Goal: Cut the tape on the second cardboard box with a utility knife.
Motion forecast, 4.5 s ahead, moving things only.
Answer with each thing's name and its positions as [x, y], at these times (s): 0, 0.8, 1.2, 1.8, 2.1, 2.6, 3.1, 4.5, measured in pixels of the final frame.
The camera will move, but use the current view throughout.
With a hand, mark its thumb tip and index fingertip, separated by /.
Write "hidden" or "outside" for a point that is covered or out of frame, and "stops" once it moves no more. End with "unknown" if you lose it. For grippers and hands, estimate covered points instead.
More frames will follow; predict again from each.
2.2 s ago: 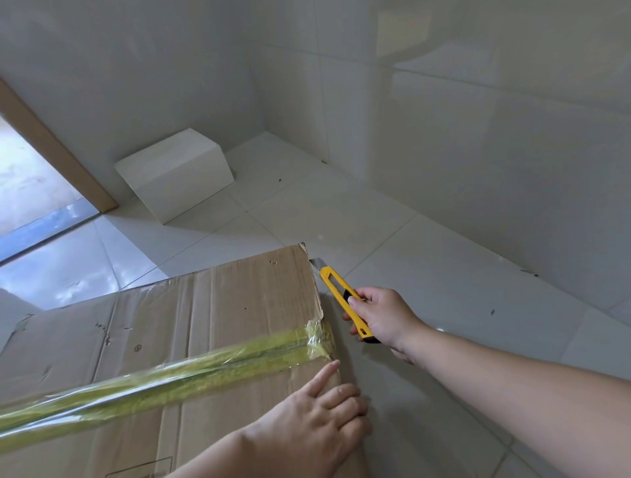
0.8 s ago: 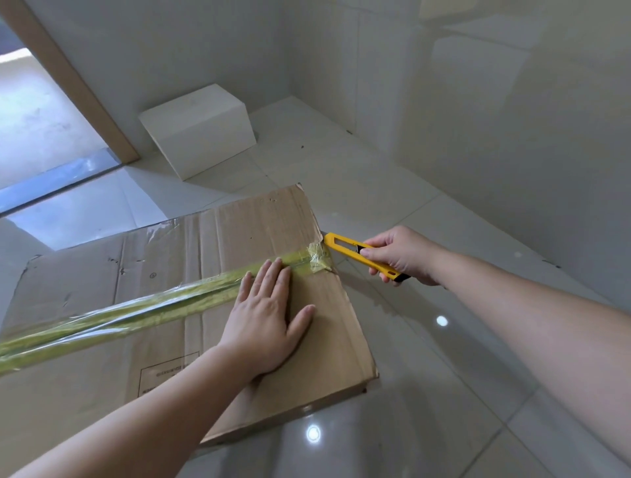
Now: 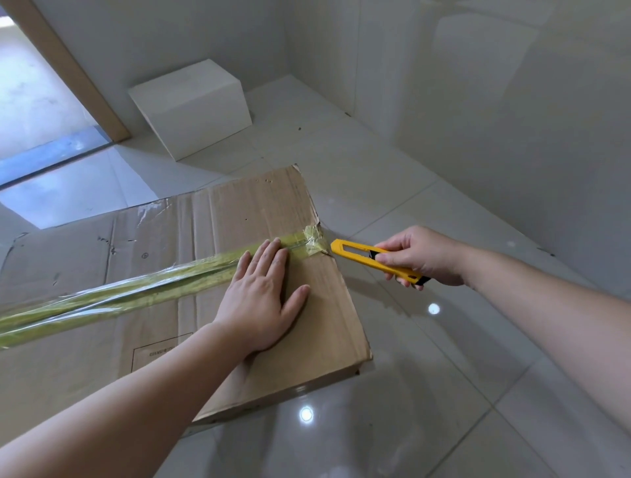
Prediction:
brown cardboard box with yellow tape: [168, 296] [168, 296] [168, 296] [168, 296] [168, 296] [168, 296] [168, 296] [127, 294]
yellow utility knife: [376, 261] [399, 295] [417, 325] [443, 288] [398, 279] [362, 261] [352, 243] [295, 255]
left hand: [307, 283]/[285, 241] [304, 281]/[289, 241] [312, 276]/[306, 236] [330, 289]/[341, 279] [329, 296]/[335, 283] [328, 303]/[337, 288] [324, 302]/[339, 285] [166, 215]/[144, 197]
right hand: [375, 257]/[364, 257] [400, 294]/[386, 295] [418, 325]/[403, 327] [456, 298]/[444, 297] [412, 291]/[387, 260] [374, 269]/[353, 238] [364, 252]/[349, 218] [324, 313]/[287, 245]

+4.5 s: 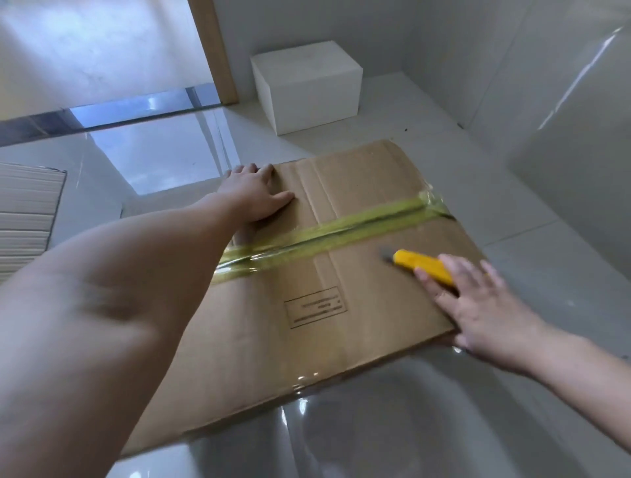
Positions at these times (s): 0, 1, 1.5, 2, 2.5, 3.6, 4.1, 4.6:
brown cardboard box with yellow tape: [281, 266] [303, 257] [320, 253] [363, 239] [360, 241] [377, 222] [408, 239] [408, 239]
yellow utility knife: [426, 267] [437, 203] [422, 267] [466, 200] [464, 266] [619, 345] [588, 461] [603, 426]
left hand: [292, 190]/[269, 166] [272, 202]/[252, 178] [285, 207]/[262, 179] [323, 226]/[301, 195] [330, 224]/[304, 192] [384, 369]/[363, 360] [442, 379]/[419, 383] [445, 408]/[416, 397]
right hand: [442, 336]/[423, 255] [421, 240]/[419, 230] [419, 303]/[411, 293] [473, 231]/[463, 225] [471, 285]/[470, 279] [599, 369]/[607, 358] [582, 462]/[578, 444] [605, 433]/[601, 414]

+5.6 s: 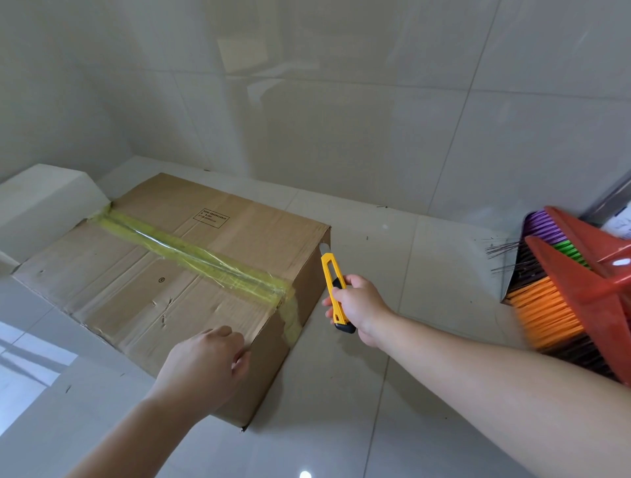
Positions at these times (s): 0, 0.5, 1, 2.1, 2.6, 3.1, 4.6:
yellow utility knife: [335, 289] [325, 304] [319, 325] [305, 339] [285, 395] [322, 435] [227, 211]
left hand: [241, 372]/[231, 371] [236, 372]/[225, 376] [245, 363]/[238, 358] [226, 343]/[236, 323] [212, 335]/[226, 319] [211, 327]/[226, 325] [145, 251]/[135, 263]
right hand: [336, 288]/[333, 281] [323, 303]/[317, 297] [317, 321]/[308, 320] [306, 336]/[296, 334] [281, 392]/[270, 398] [318, 432]/[313, 439] [230, 214]/[223, 215]

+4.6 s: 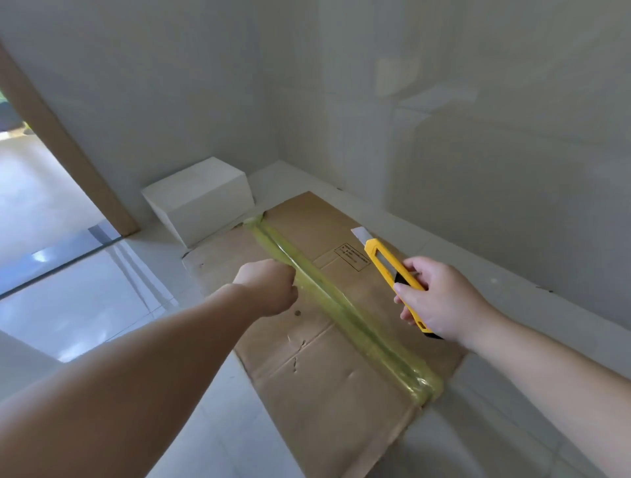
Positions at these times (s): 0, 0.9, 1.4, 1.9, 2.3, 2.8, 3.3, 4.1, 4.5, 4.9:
yellow utility knife: [396, 279] [276, 227] [268, 230] [261, 231] [260, 229] [253, 224] [260, 226] [265, 225] [264, 228] [266, 233]
left hand: [291, 281]/[280, 291] [248, 227]/[242, 225] [247, 224]/[247, 221] [243, 222]/[242, 227] [240, 221]/[244, 227] [241, 221]/[242, 228] [240, 219]/[241, 224] stops
right hand: [398, 282]/[391, 283] [282, 233]/[285, 235] [276, 236]/[276, 230] [268, 236]/[267, 220] [267, 236]/[266, 217] [259, 229]/[261, 220] [268, 232]/[269, 232] [268, 229]/[273, 236] [271, 231]/[276, 236] [273, 236]/[277, 238]

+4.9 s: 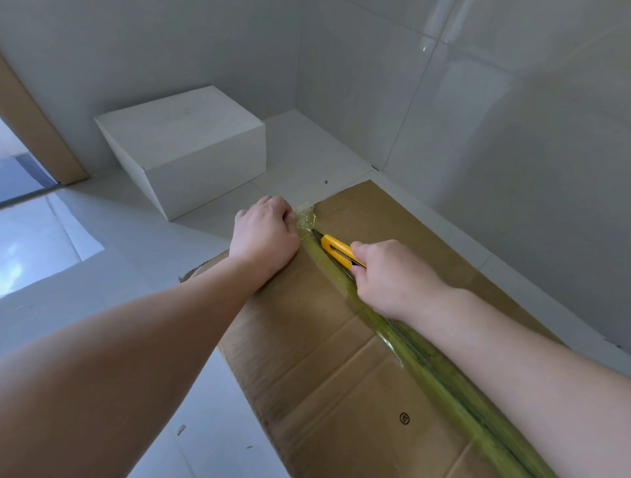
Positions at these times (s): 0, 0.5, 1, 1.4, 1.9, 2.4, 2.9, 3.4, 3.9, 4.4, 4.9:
yellow utility knife: [341, 254] [356, 269] [372, 291] [369, 293] [375, 303] [398, 329] [413, 349] [435, 370] [453, 389] [469, 405] [483, 419]
left hand: [285, 208]/[287, 218] [284, 207]/[286, 216] [286, 211]/[288, 218] [309, 256]/[334, 255] [315, 266]/[339, 266] [327, 283]/[354, 286] [333, 290]/[359, 294] [349, 309]/[374, 312] [360, 322]/[383, 328] [375, 340]/[401, 347] [383, 349]/[410, 358]
right hand: [354, 262]/[361, 267] [370, 281]/[377, 284] [389, 304]/[385, 295] [390, 309]/[378, 278] [393, 319]/[388, 302] [416, 349]/[407, 327] [431, 371]/[425, 357] [453, 396]/[441, 370] [474, 417]/[456, 385] [495, 439]/[478, 409] [508, 445]/[487, 416]

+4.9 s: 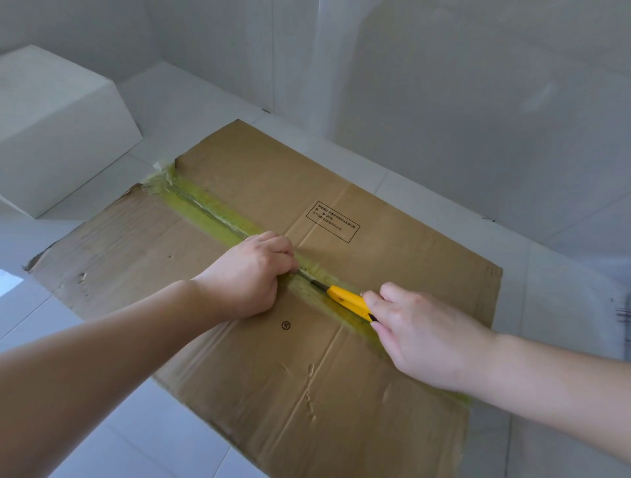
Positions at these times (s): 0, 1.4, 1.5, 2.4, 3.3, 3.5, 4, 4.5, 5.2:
yellow utility knife: [350, 303] [407, 337] [414, 342] [471, 378] [513, 401] [522, 407] [553, 423] [584, 376] [563, 356]
left hand: [257, 273]/[290, 275] [322, 306]/[343, 309] [323, 305]/[344, 310] [362, 330]/[379, 330] [397, 356]/[420, 359] [402, 361]/[428, 362] [419, 359]/[434, 359] [452, 343]/[465, 341] [579, 353]/[537, 350]
right hand: [367, 315]/[356, 299] [429, 355]/[418, 342] [437, 358]/[424, 343] [508, 409]/[487, 377] [557, 443]/[540, 412] [570, 448]/[553, 417] [608, 474]/[582, 436] [610, 391]/[606, 393] [592, 381]/[563, 341]

